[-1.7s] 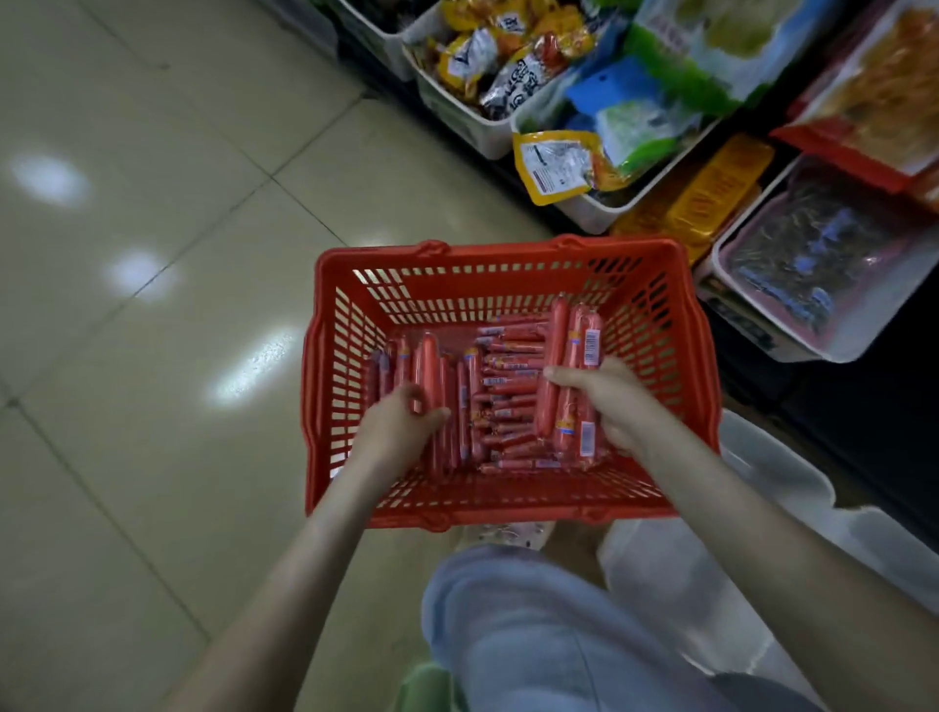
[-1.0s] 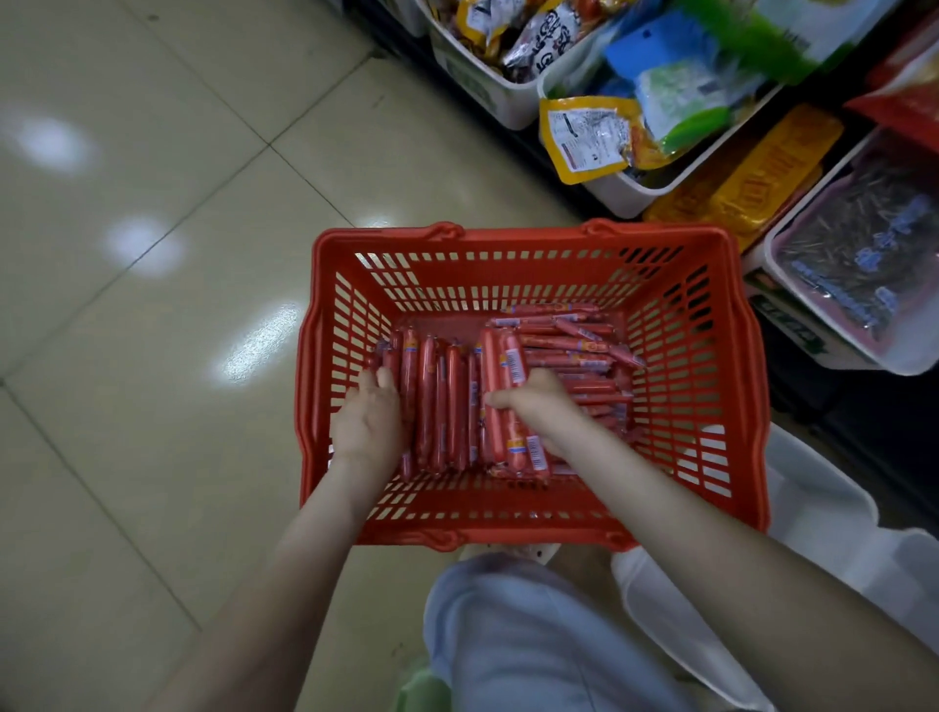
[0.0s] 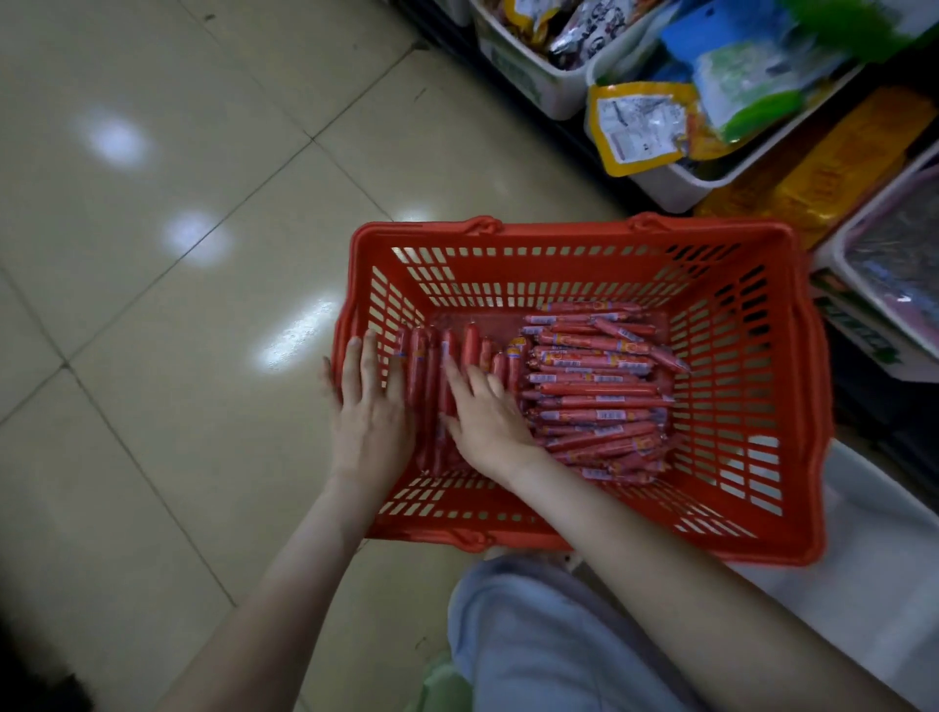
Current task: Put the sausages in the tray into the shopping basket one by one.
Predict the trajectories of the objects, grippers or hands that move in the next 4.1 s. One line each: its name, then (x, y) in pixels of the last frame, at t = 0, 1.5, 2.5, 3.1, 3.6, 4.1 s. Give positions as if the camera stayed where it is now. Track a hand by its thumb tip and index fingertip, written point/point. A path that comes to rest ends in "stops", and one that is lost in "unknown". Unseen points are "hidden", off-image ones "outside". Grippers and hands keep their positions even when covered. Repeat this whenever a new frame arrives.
pair of red sausages: hidden outside outside outside (747, 431) (574, 382)
left hand: (414, 405)/(400, 358) (862, 678)/(908, 655) outside outside (672, 485)/(639, 493) (546, 412)/(541, 362)
right hand: (453, 407)/(457, 347) outside outside outside (717, 407)/(726, 368) (603, 426)/(593, 367)

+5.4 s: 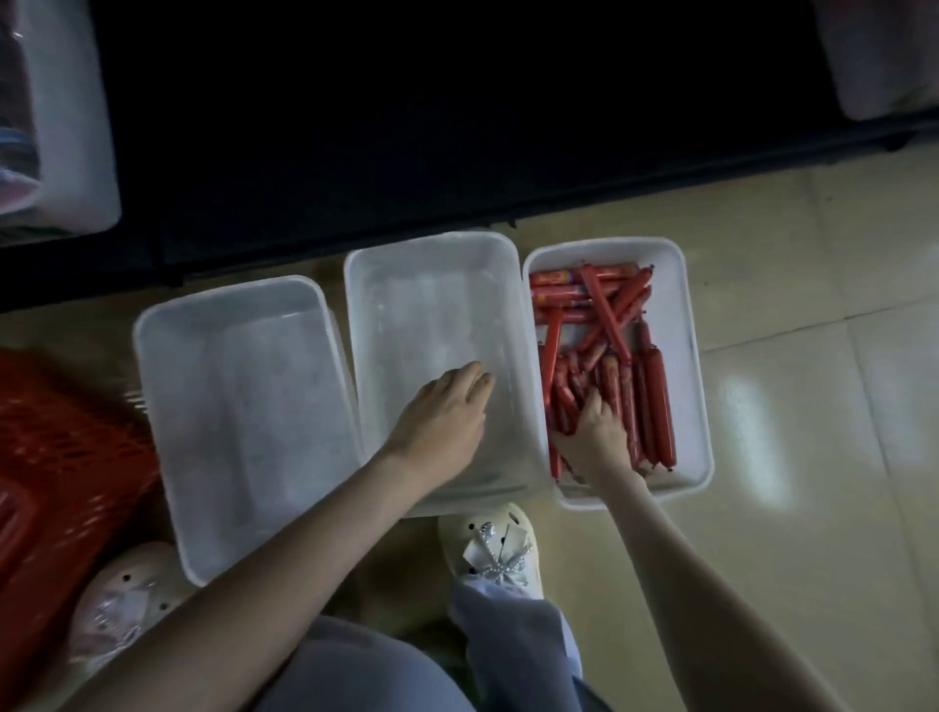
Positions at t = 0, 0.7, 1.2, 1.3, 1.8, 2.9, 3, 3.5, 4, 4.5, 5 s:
bunch of four red sausages: (575, 404) (593, 385) (307, 337) (154, 372) outside outside outside outside hidden hidden hidden
left hand: (486, 400)/(495, 358) (549, 363)/(545, 346) unknown
right hand: (543, 429)/(594, 392) (572, 380)/(567, 369) unknown

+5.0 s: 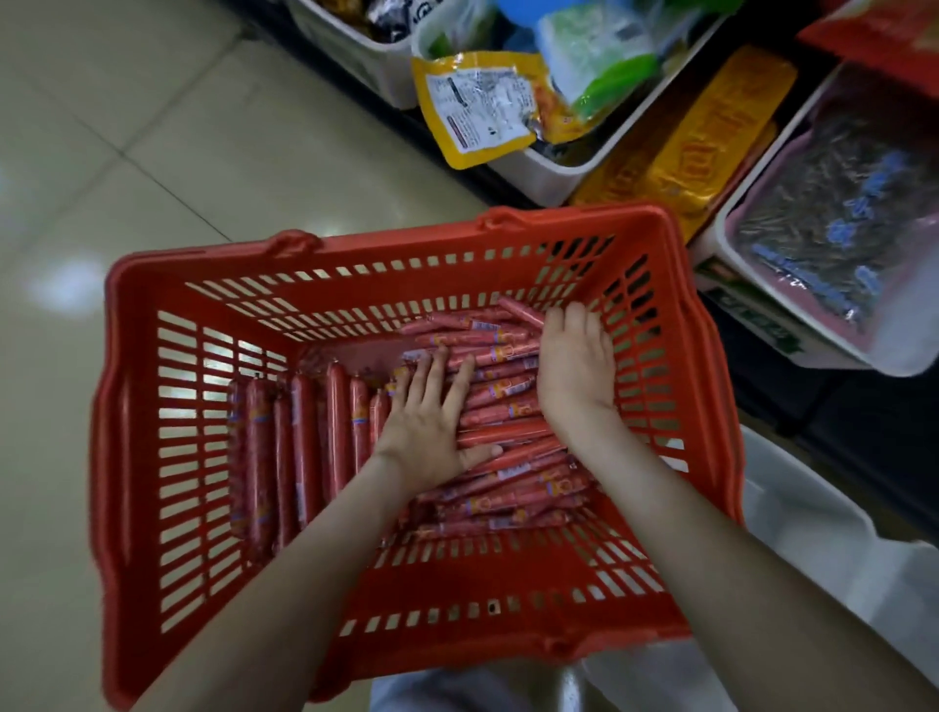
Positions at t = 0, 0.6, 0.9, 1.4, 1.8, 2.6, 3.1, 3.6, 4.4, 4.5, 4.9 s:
pair of red sausages: hidden hidden hidden outside outside outside (629, 508) (269, 446) (303, 438) stops
thin red sausage: hidden hidden hidden outside outside outside (881, 486) (484, 441) (482, 429) (482, 429) hidden
left hand: (502, 444)/(466, 352) (561, 418)/(541, 370) outside outside outside outside (652, 630)/(660, 549) (291, 494)/(286, 461) (298, 469)/(285, 417) (294, 472)/(286, 421) (595, 431)/(586, 361)
right hand: (570, 340)/(561, 304) (587, 382)/(566, 335) outside outside outside outside (894, 503)/(863, 550) (484, 430)/(499, 397) (288, 445)/(313, 374) (297, 444)/(310, 376) (637, 458)/(619, 380)

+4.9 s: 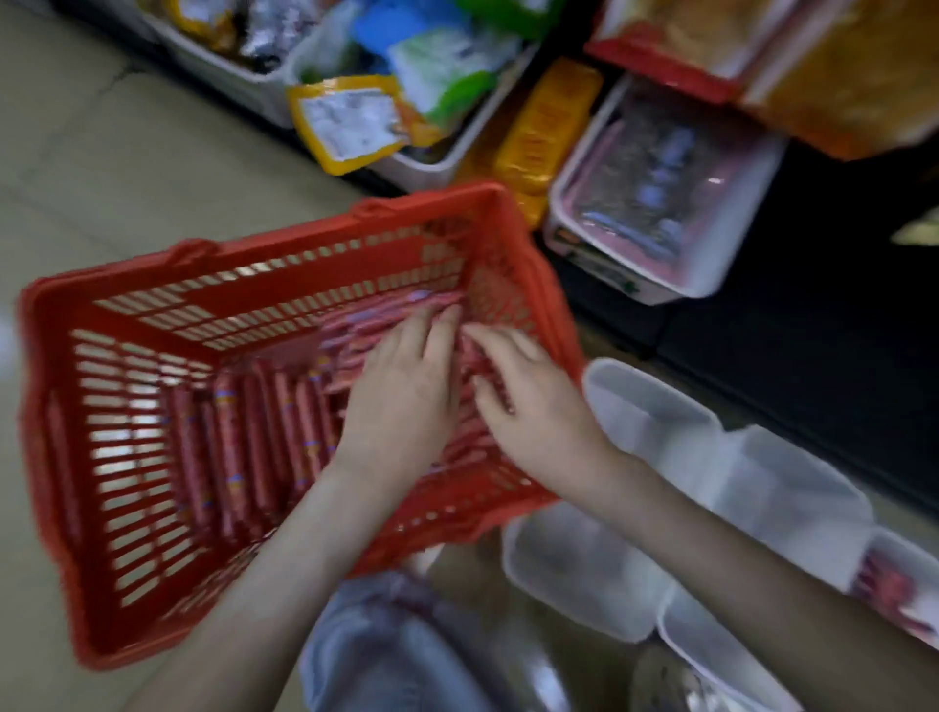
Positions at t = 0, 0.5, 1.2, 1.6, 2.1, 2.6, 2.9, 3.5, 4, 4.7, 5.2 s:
pair of red sausages: hidden hidden (822, 679) outside outside hidden hidden outside (284, 411) (409, 384) (411, 384)
thick red sausage: hidden hidden (906, 709) outside hidden hidden hidden hidden (274, 404) (466, 350) (438, 368)
thin red sausage: hidden hidden hidden hidden hidden outside hidden (133, 451) (399, 350) (490, 364) (467, 384)
left hand: (450, 362)/(442, 314) (747, 606)/(792, 573) (788, 645)/(833, 626) outside outside unknown
right hand: (480, 375)/(464, 322) (913, 672)/(920, 633) (808, 687)/(814, 685) outside unknown

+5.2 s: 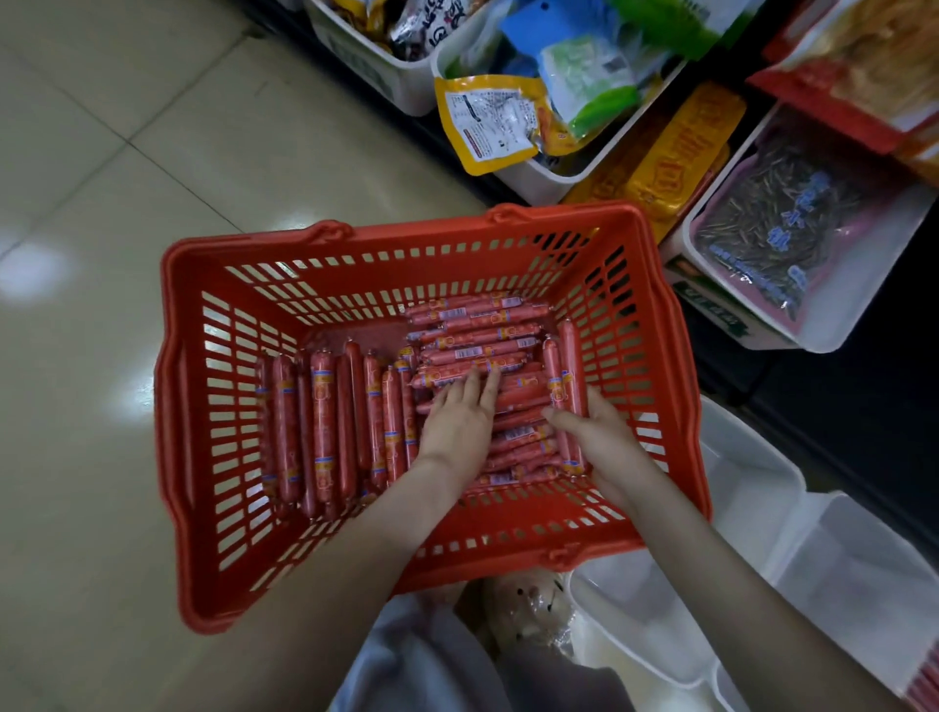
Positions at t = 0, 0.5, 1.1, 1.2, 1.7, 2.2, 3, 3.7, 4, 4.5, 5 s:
thick red sausage: (574, 393) (495, 386) (274, 401) (277, 400) (268, 412) (268, 412) (268, 412) hidden hidden hidden hidden
thin red sausage: (556, 402) (489, 380) (374, 408) (373, 404) (561, 343) (510, 352) (480, 355) (480, 355) (480, 355) hidden hidden
left hand: (471, 420)/(490, 355) (478, 397)/(481, 385) (298, 417)/(283, 410) (302, 418)/(291, 412) (453, 358)/(454, 327) (459, 373)/(465, 357) (327, 436)/(293, 389) (441, 423)/(437, 380) (484, 410)/(464, 382) (778, 535)/(768, 480) (790, 676)/(834, 661)
right hand: (546, 412)/(544, 390) (478, 422)/(473, 386) (352, 450)/(367, 366) (357, 445)/(368, 367) (544, 368)/(556, 342) (494, 387)/(510, 339) (398, 429)/(395, 370) (514, 402)/(499, 361) (512, 410)/(511, 360) (875, 601)/(881, 556) outside

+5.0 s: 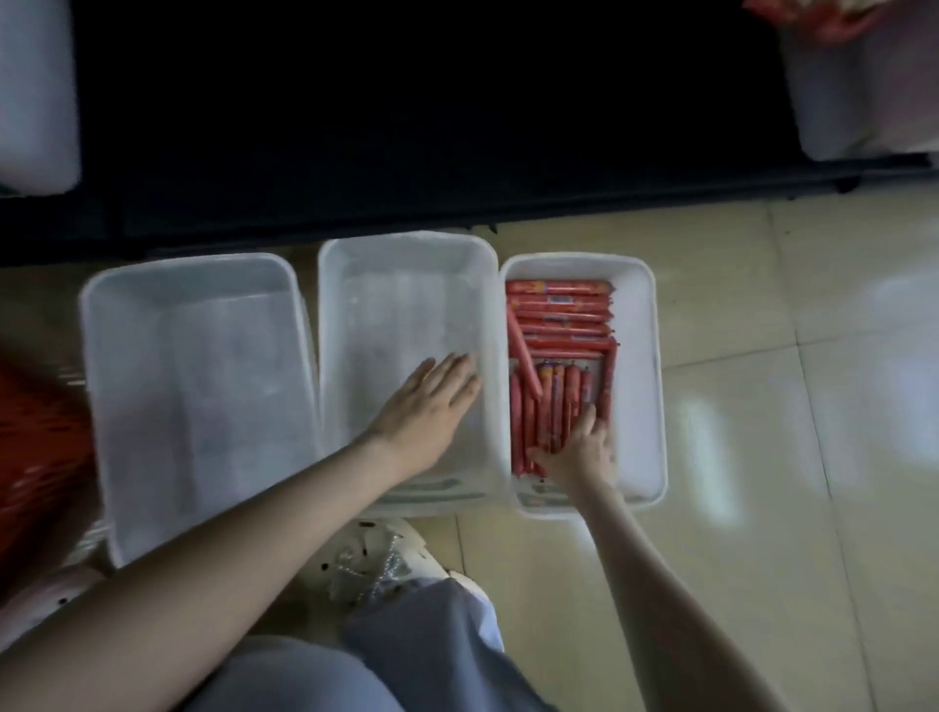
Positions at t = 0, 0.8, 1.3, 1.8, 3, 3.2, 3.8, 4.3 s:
thick red sausage: (585, 404) (588, 406) hidden hidden outside outside outside outside
pair of red sausages: (552, 408) (550, 407) hidden hidden hidden outside outside outside
left hand: (423, 431)/(454, 382) (533, 403)/(530, 399) unknown
right hand: (530, 452)/(595, 408) (524, 473)/(524, 425) unknown

